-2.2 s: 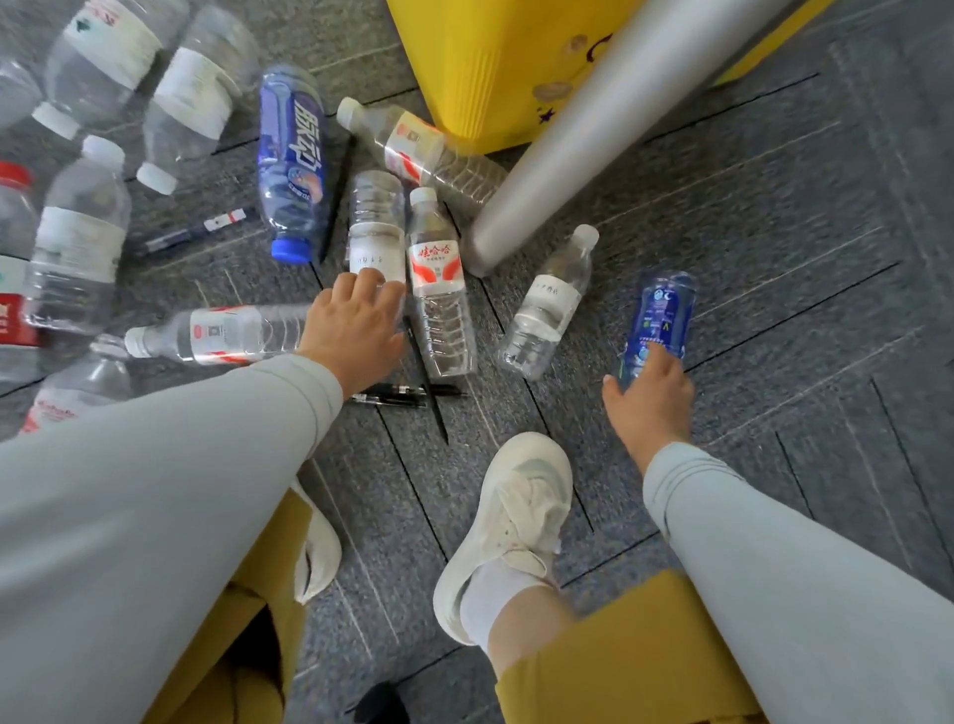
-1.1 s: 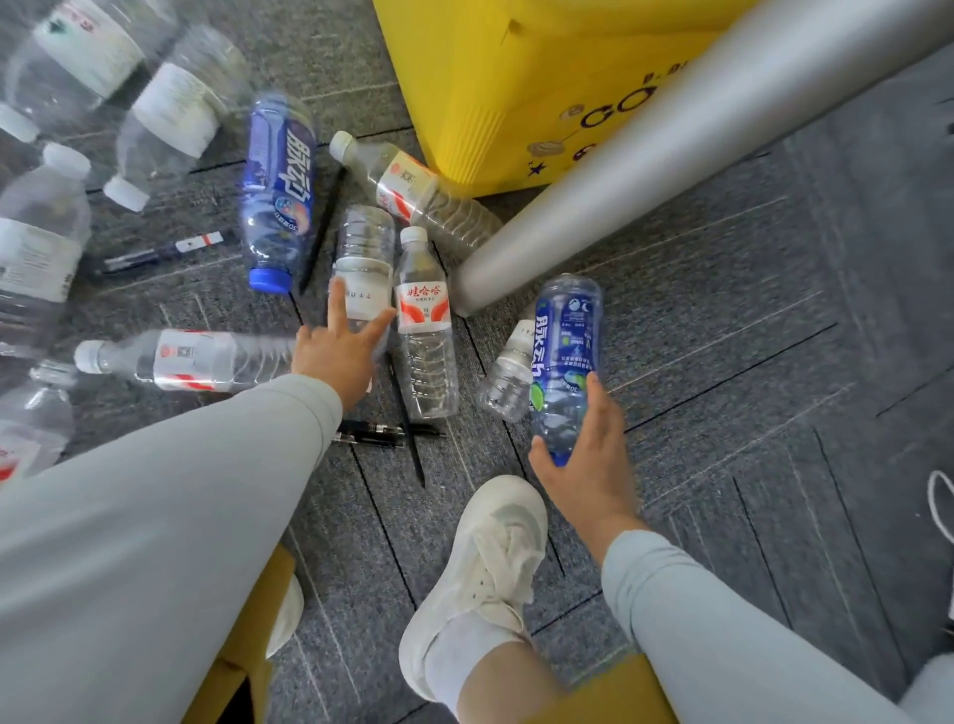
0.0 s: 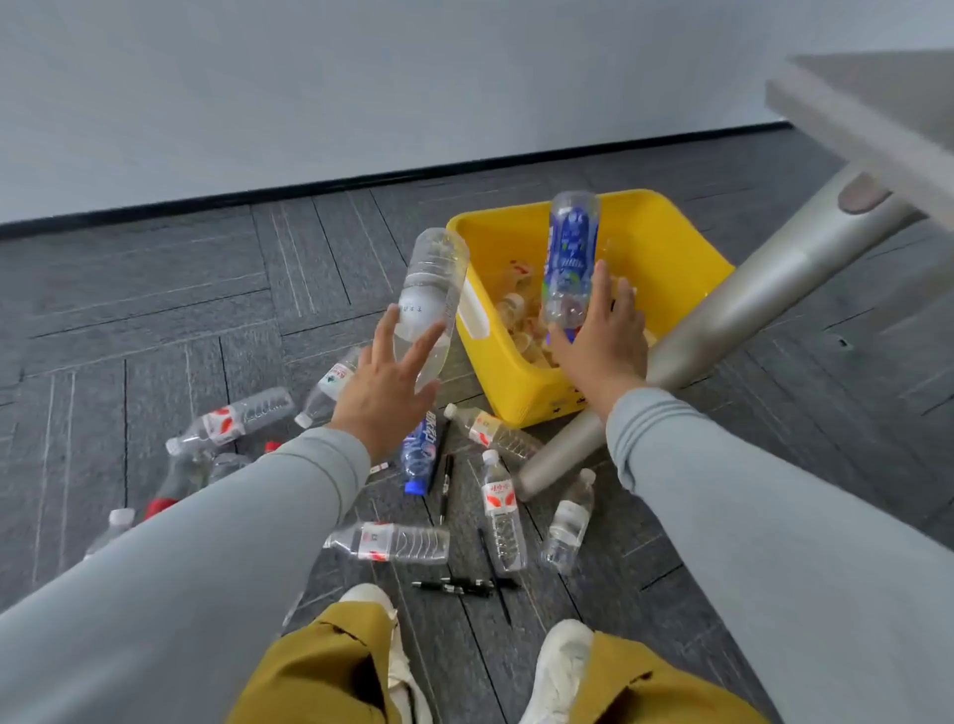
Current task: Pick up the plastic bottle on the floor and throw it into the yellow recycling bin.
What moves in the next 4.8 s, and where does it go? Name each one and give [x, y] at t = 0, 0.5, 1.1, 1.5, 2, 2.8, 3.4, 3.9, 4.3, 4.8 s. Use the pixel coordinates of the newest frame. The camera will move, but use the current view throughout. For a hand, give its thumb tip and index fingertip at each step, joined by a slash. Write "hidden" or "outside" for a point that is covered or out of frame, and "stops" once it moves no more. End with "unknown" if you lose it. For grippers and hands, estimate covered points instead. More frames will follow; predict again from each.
blue Mizone bottle: [571, 263] [542, 336] stops
clear ribbed bottle with white label: [426, 303] [581, 261] [582, 351] stops
small clear bottle with white label: [568, 522] [568, 522] [568, 522] [568, 522] [573, 519] [583, 535] [585, 531] [570, 284] [636, 301] [636, 301]
Wahaha bottle with red and white label: [388, 543] [388, 543] [388, 543] [388, 543] [388, 543] [381, 542] [435, 463] [417, 330] [472, 336] [577, 269]
left hand: [435, 378]/[436, 314] [593, 289]/[562, 224] [462, 481]/[454, 445] [440, 504]/[438, 474] [439, 517]/[439, 486] [405, 561]/[426, 508] [446, 488]/[424, 433] [417, 354]/[387, 282] [473, 343]/[459, 268] [524, 350]/[518, 280]
right hand: [552, 322]/[606, 259] [604, 388]/[629, 335] [548, 501]/[560, 464] [548, 527]/[565, 499] [544, 542]/[576, 507] [556, 549]/[581, 522] [562, 547]/[589, 518] [548, 343]/[591, 283] [582, 376]/[600, 324] [616, 394]/[630, 343]

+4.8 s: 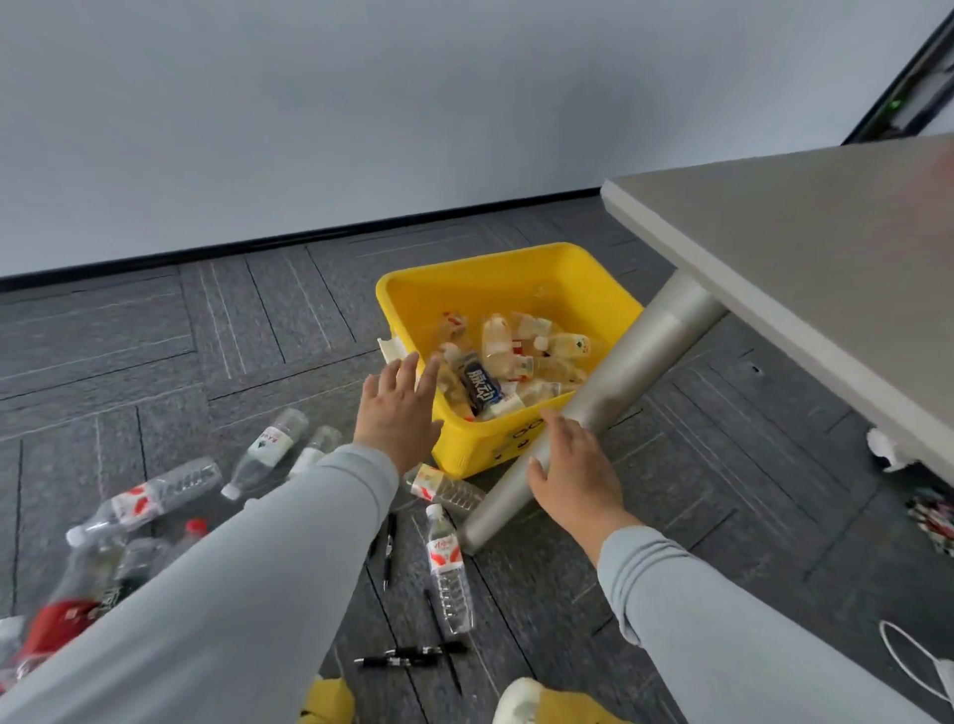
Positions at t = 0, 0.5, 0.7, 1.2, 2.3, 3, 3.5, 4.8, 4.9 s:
Wahaha bottle with red and white label: [449, 569] [449, 569] [449, 569] [449, 569] [436, 518] [481, 300] hidden hidden hidden
blue Mizone bottle: [353, 498] [353, 498] [353, 498] [353, 498] [357, 492] [325, 340] [479, 335] [486, 381] [486, 381]
left hand: [443, 414]/[433, 346] [378, 514]/[365, 475] [363, 542]/[350, 506] [363, 563]/[353, 525] [345, 545]/[362, 499] [307, 410]/[317, 355] [459, 334]/[455, 276] [183, 618]/[171, 586] [179, 646]/[165, 614]
right hand: [531, 451]/[542, 401] [462, 536]/[469, 495] [448, 557]/[457, 519] [435, 604]/[463, 550] [430, 567]/[448, 513] [459, 356]/[497, 300] [508, 407]/[525, 356] [299, 578]/[308, 532] [280, 593]/[289, 549]

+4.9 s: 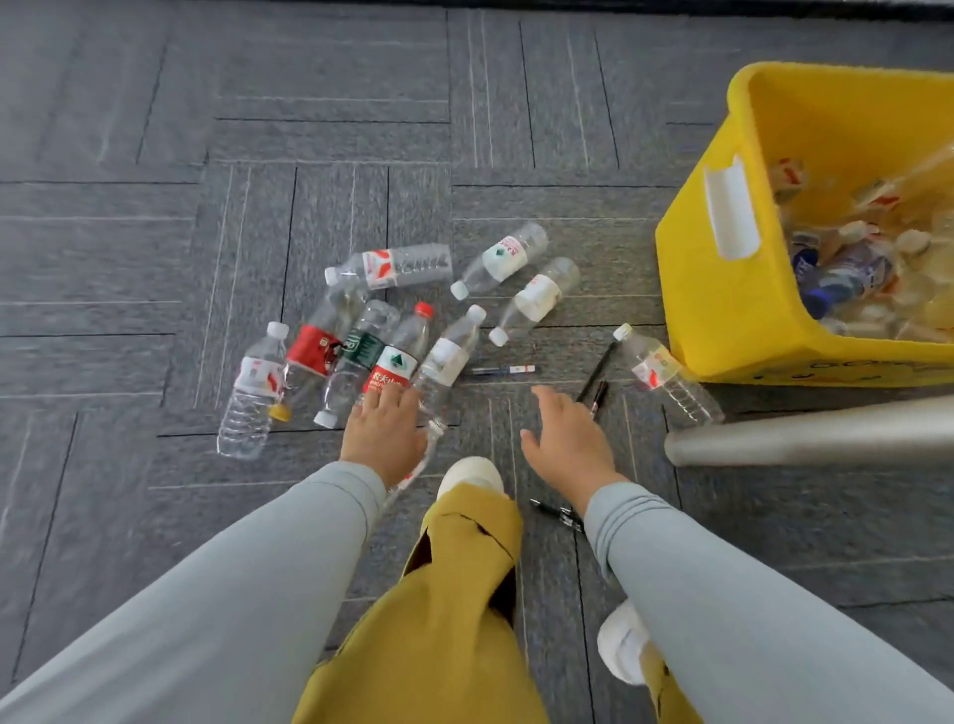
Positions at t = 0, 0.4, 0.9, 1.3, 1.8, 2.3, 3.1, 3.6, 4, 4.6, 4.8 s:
capless Wahaha bottle: [416, 455] [416, 455] [432, 437] [523, 343] [564, 351] [566, 288] [862, 30] outside hidden hidden hidden
Wahaha bottle with red and white label: [666, 376] [666, 376] [666, 376] [666, 376] [641, 396] [648, 335] outside hidden hidden hidden hidden
left hand: [423, 423]/[413, 387] [412, 470]/[400, 422] [427, 467]/[416, 410] [518, 375]/[510, 315] [562, 375]/[540, 335] [567, 318]/[540, 271] [836, 99]/[810, 7] outside [758, 92]/[738, 23] [557, 103]/[546, 45] [527, 134]/[510, 86]
right hand: [524, 422]/[538, 381] [518, 445]/[528, 411] [534, 445]/[545, 414] [600, 408]/[618, 377] [641, 415]/[668, 371] [639, 364]/[683, 350] outside outside outside [782, 172]/[829, 76] [723, 161]/[755, 83]

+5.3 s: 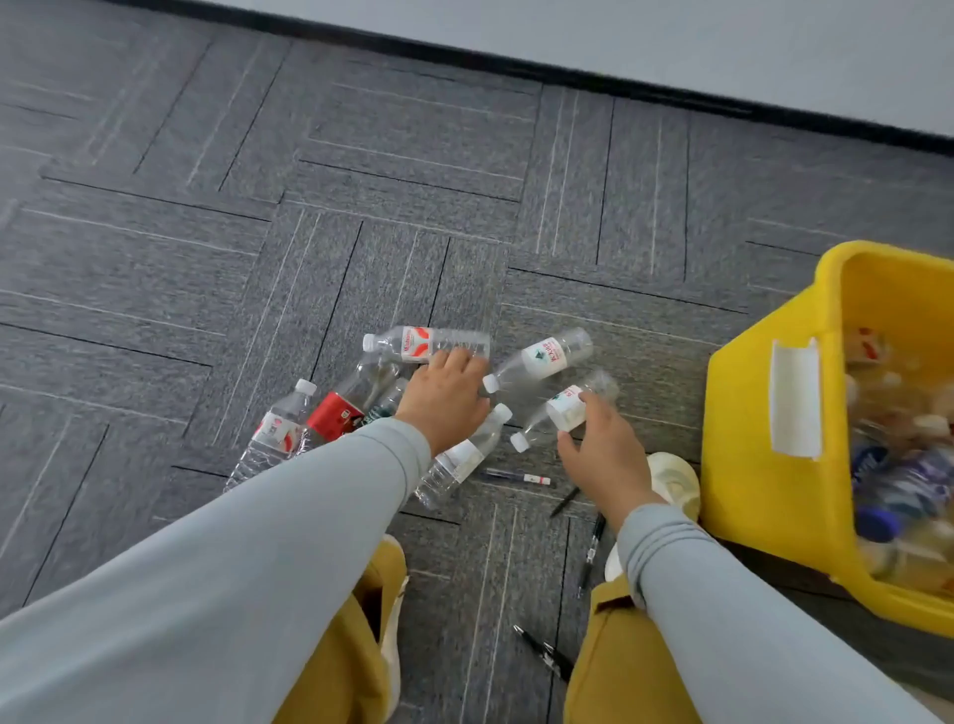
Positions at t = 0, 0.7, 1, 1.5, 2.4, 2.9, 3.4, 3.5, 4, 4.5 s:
clear bottle with white label and cap: [462, 455] [482, 441] [479, 409] [467, 397] [920, 352] outside hidden hidden hidden hidden
white-label Nongfu Spring bottle: [566, 409] [566, 409] [566, 409] [565, 413] outside outside outside stops
red-capped Nongfu Spring bottle: [414, 478] [414, 478] [414, 478] [414, 478] [414, 478] [414, 478] [414, 478] [414, 478] [414, 478] [431, 441]
left hand: [489, 392]/[483, 356] [479, 469]/[480, 418] [480, 437]/[475, 388] [474, 422]/[461, 372] [865, 415]/[897, 274] outside [548, 402]/[541, 338] [497, 386]/[492, 331] [422, 428]/[413, 389] [432, 463]/[428, 413]
right hand: [564, 430]/[578, 399] [552, 454]/[566, 428] [552, 437]/[542, 394] [545, 446]/[523, 416] outside outside [735, 490]/[761, 398] [645, 449]/[662, 369] [479, 425]/[486, 375] [497, 438]/[500, 398]

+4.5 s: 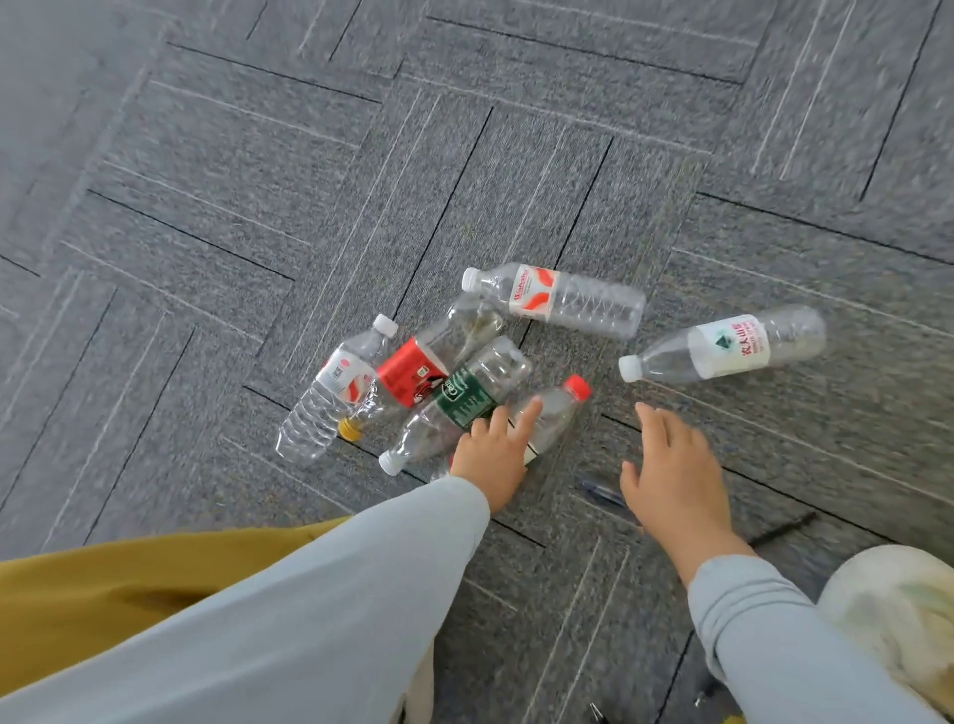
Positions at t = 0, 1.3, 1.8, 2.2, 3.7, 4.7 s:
red-capped Nongfu Spring bottle: [529, 433] [776, 309] hidden hidden hidden hidden
white-label Nongfu Spring bottle: [726, 346] outside hidden hidden hidden hidden
green-label bottle: [461, 400] [461, 400] [461, 400] [461, 400] [490, 401] [523, 338]
Wahaha bottle with red and white label: [555, 299] [555, 299] [555, 299] [555, 299] [555, 299] [646, 346]
left hand: [524, 462]/[532, 393] [850, 398]/[899, 189] unknown
right hand: [628, 457]/[646, 397] outside unknown

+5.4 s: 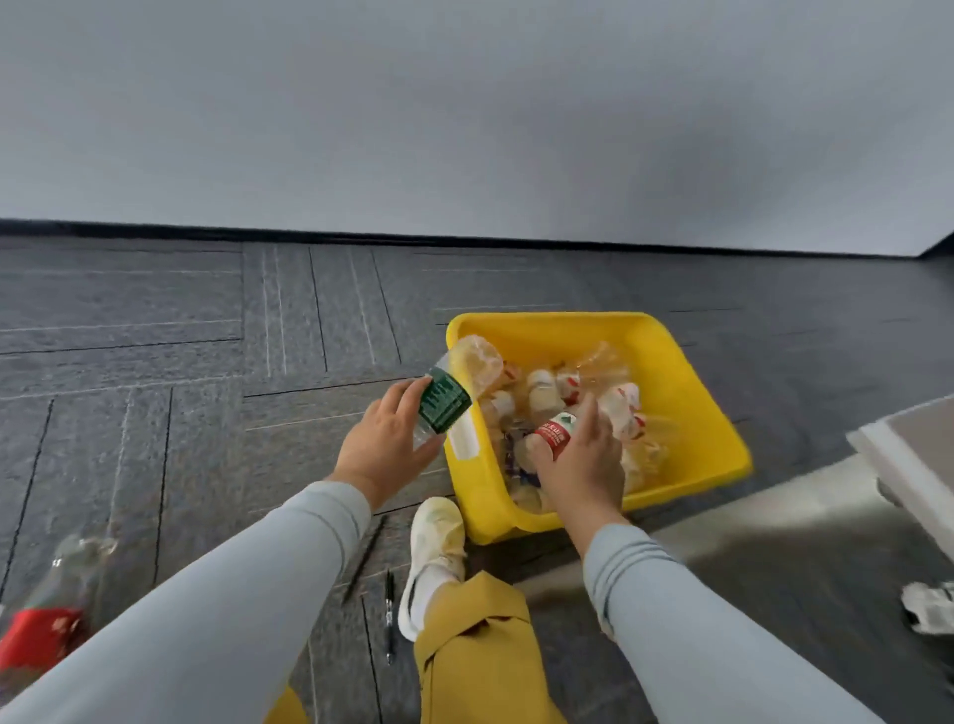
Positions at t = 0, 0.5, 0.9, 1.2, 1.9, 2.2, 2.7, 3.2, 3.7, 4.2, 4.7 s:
green-label bottle: [443, 399] [515, 395] stops
Wahaha bottle with red and white label: [502, 471] [697, 458] stops
Wahaha bottle with red and white label: outside outside outside outside outside outside outside [93, 441] [403, 380] [610, 338] [544, 434]
red-label cola bottle with yellow cap: [40, 636] [40, 636] [40, 636] [40, 636] [40, 636] [40, 636] [125, 619] [275, 467] [592, 368] [596, 393] [596, 393]
left hand: [443, 435]/[426, 375] [532, 396]/[519, 335] [288, 462]/[270, 420] outside outside outside outside [126, 476]/[72, 439] [412, 421]/[380, 362] [597, 364]/[574, 294] [452, 460]/[438, 404]
right hand: [538, 431]/[595, 388] [566, 444]/[612, 397] [358, 456]/[397, 401] [126, 505]/[163, 444] [32, 632]/[47, 579] [51, 633]/[36, 590] [110, 643]/[135, 580] [230, 497]/[278, 463] [564, 383]/[626, 345] [616, 423]/[669, 386] [543, 493]/[590, 435]

